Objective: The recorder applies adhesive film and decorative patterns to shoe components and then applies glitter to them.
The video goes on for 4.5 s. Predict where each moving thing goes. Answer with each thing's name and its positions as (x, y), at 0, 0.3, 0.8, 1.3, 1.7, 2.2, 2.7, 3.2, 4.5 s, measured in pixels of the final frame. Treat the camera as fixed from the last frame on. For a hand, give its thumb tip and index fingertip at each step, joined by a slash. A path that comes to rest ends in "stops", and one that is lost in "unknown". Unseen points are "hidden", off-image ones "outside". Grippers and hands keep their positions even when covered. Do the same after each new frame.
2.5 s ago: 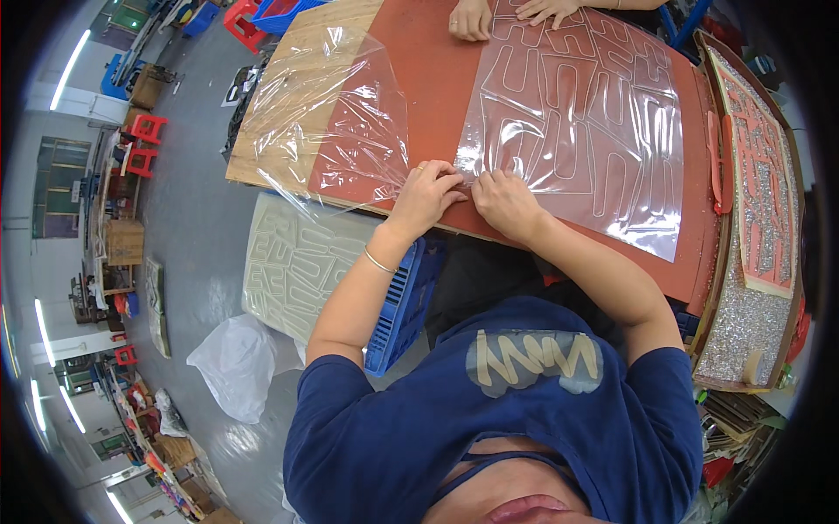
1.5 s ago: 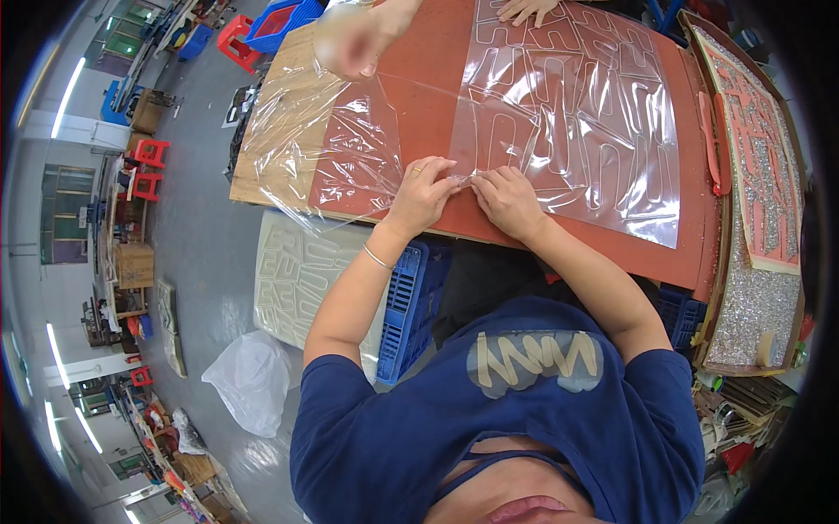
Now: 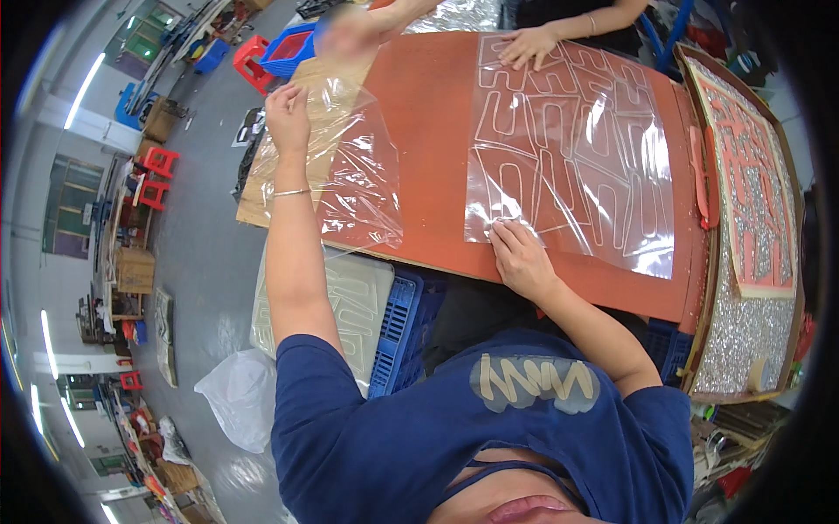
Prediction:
narrow clear film strip: (319, 86) (364, 98) (416, 103) (421, 95) (417, 87) (411, 90) (420, 97) (424, 98) (443, 99)
left hand: (303, 90)/(299, 90) (372, 137)/(374, 134) (419, 159)/(419, 154) (426, 155)/(419, 141) (436, 126)/(430, 113) (445, 130)/(435, 119) (447, 154)/(438, 147) (452, 164)/(442, 147) (485, 198)/(477, 198)
right hand: (503, 253)/(496, 233) (501, 254)/(495, 234) (503, 252)/(497, 232) (504, 252)/(499, 232) (502, 254)/(496, 234) (500, 253)/(495, 233) (498, 253)/(493, 232) (498, 251)/(494, 230) (740, 293)/(744, 278)

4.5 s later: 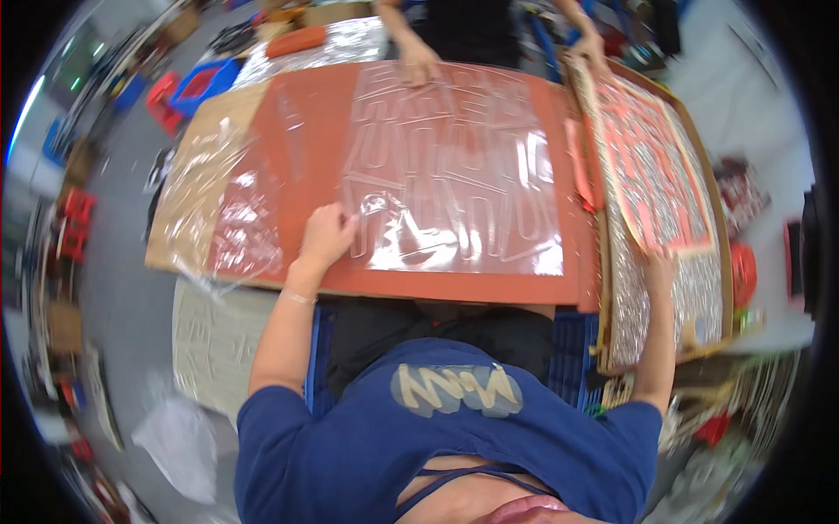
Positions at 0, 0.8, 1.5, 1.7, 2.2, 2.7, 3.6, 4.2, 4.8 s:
orange cut-out stencil with taped border: (648, 164) (732, 144) (613, 129) (542, 126) (432, 137) (438, 162) (442, 169) stops
left hand: (347, 221)/(341, 222) (573, 146)/(576, 174) outside outside (311, 215)/(316, 196) (331, 214)/(335, 205) (331, 204)/(335, 199) (336, 227)/(340, 222) (333, 230)/(337, 223)
right hand: (644, 256)/(645, 242) (779, 158)/(780, 142) (577, 190)/(569, 190) (539, 231)/(506, 236) (562, 210)/(557, 204) (566, 209)/(560, 201) (539, 164)/(538, 163) (553, 160)/(551, 152) (543, 144)/(546, 134)

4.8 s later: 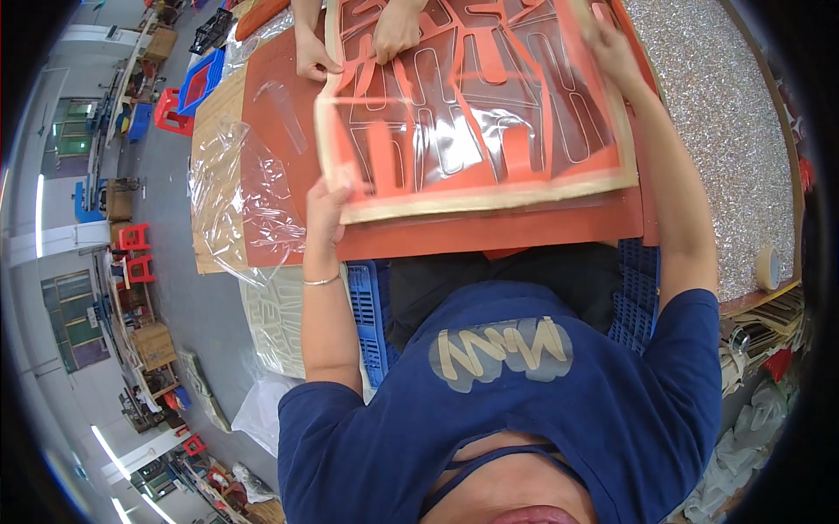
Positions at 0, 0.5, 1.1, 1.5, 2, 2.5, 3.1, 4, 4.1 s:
orange cut-out stencil with taped border: (465, 89) (469, 90) (466, 99) (472, 102) (479, 76) (468, 102) (469, 117) stops
left hand: (357, 189)/(361, 178) (361, 191)/(357, 187) (357, 200)/(359, 211) (345, 202)/(346, 215) (273, 171)/(292, 163) (348, 204)/(351, 209) (334, 219)/(345, 220) stops
right hand: (581, 40)/(581, 27) (620, 135)/(615, 125) (626, 164)/(623, 161) (626, 178)/(622, 161) (724, 78)/(712, 49) (630, 175)/(623, 158) (628, 194)/(622, 184) (636, 202)/(628, 192) (638, 201)/(630, 191)

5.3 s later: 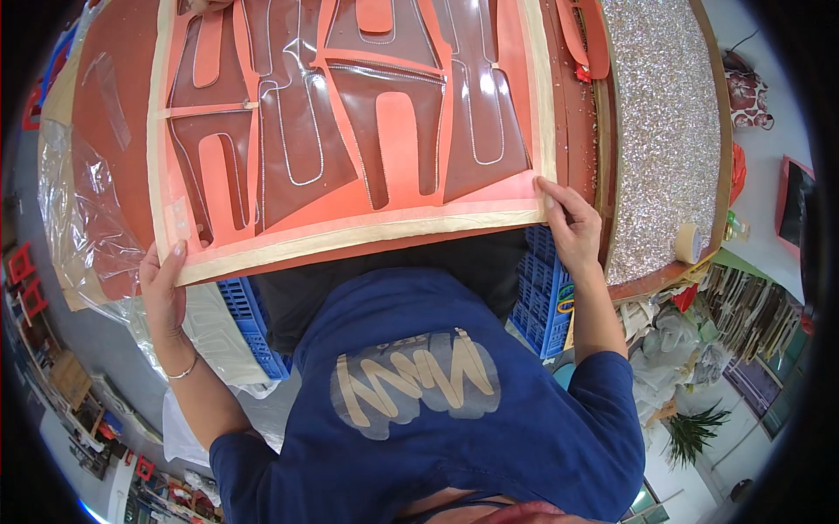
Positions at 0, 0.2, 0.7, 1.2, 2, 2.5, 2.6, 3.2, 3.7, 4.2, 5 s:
orange cut-out stencil with taped border: (341, 79) (340, 79) (340, 79) (329, 84) (310, 85) (301, 91) (301, 90) (274, 105) (259, 96) (260, 90) (269, 88)
left hand: (175, 245)/(181, 224) (176, 244)/(181, 224) (180, 243)/(183, 225) (185, 239)/(188, 224) (185, 236)/(192, 221) (191, 235)/(194, 220) (191, 235)/(195, 221) (197, 234)/(199, 218) (197, 237)/(205, 224) (205, 241)/(207, 227) (203, 230)/(206, 232)
right hand: (548, 197)/(540, 179) (546, 200)/(537, 181) (546, 197)/(538, 180) (542, 201)/(540, 183) (461, 220)/(446, 192) (461, 219)/(440, 201) (461, 220)/(441, 200) (295, 259)/(271, 233) (291, 255)/(265, 240) (291, 254)/(273, 244) (292, 253)/(263, 234)

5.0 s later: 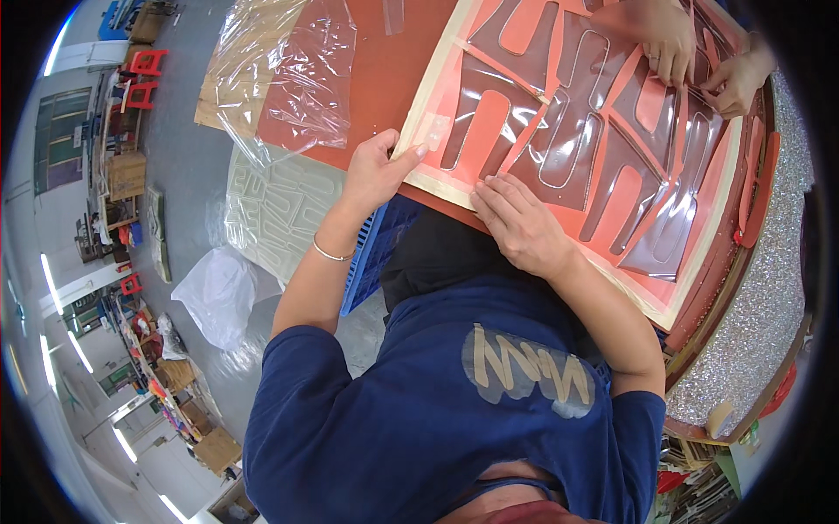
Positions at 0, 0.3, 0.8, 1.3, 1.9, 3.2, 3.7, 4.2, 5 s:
left hand: (422, 151)/(417, 154) (424, 147)/(418, 152) (407, 150)/(399, 158) (410, 149)/(399, 159) (488, 173)/(504, 135) (497, 157)/(499, 109) (517, 152)/(499, 124) (514, 244)/(512, 151) (508, 257)/(525, 182)
right hand: (492, 224)/(482, 193) (485, 218)/(480, 193) (486, 217)/(479, 191) (482, 217)/(479, 191) (482, 217)/(478, 195) (538, 114)/(531, 91) (626, 200)/(626, 181) (678, 290)/(699, 279) (672, 287)/(686, 268)

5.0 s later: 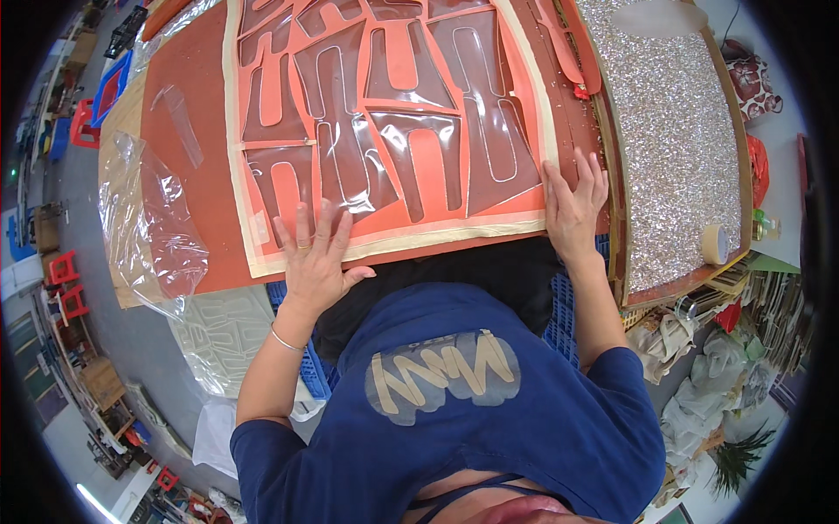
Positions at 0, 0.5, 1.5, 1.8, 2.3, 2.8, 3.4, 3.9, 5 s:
left hand: (375, 275)/(344, 211) (406, 281)/(382, 222) (359, 223)/(346, 194) (305, 152)/(289, 138) (290, 144)/(278, 140) (346, 244)/(337, 214) (383, 262)/(369, 214) (372, 252)/(374, 205) (343, 244)/(377, 211)
right hand: (550, 187)/(548, 161) (513, 219)/(534, 162) (421, 123)/(403, 108) (397, 125)/(380, 107) (348, 190)/(342, 176) (370, 194)/(357, 176) (414, 217)/(412, 197) (403, 212)/(397, 205) (396, 219)/(394, 210)

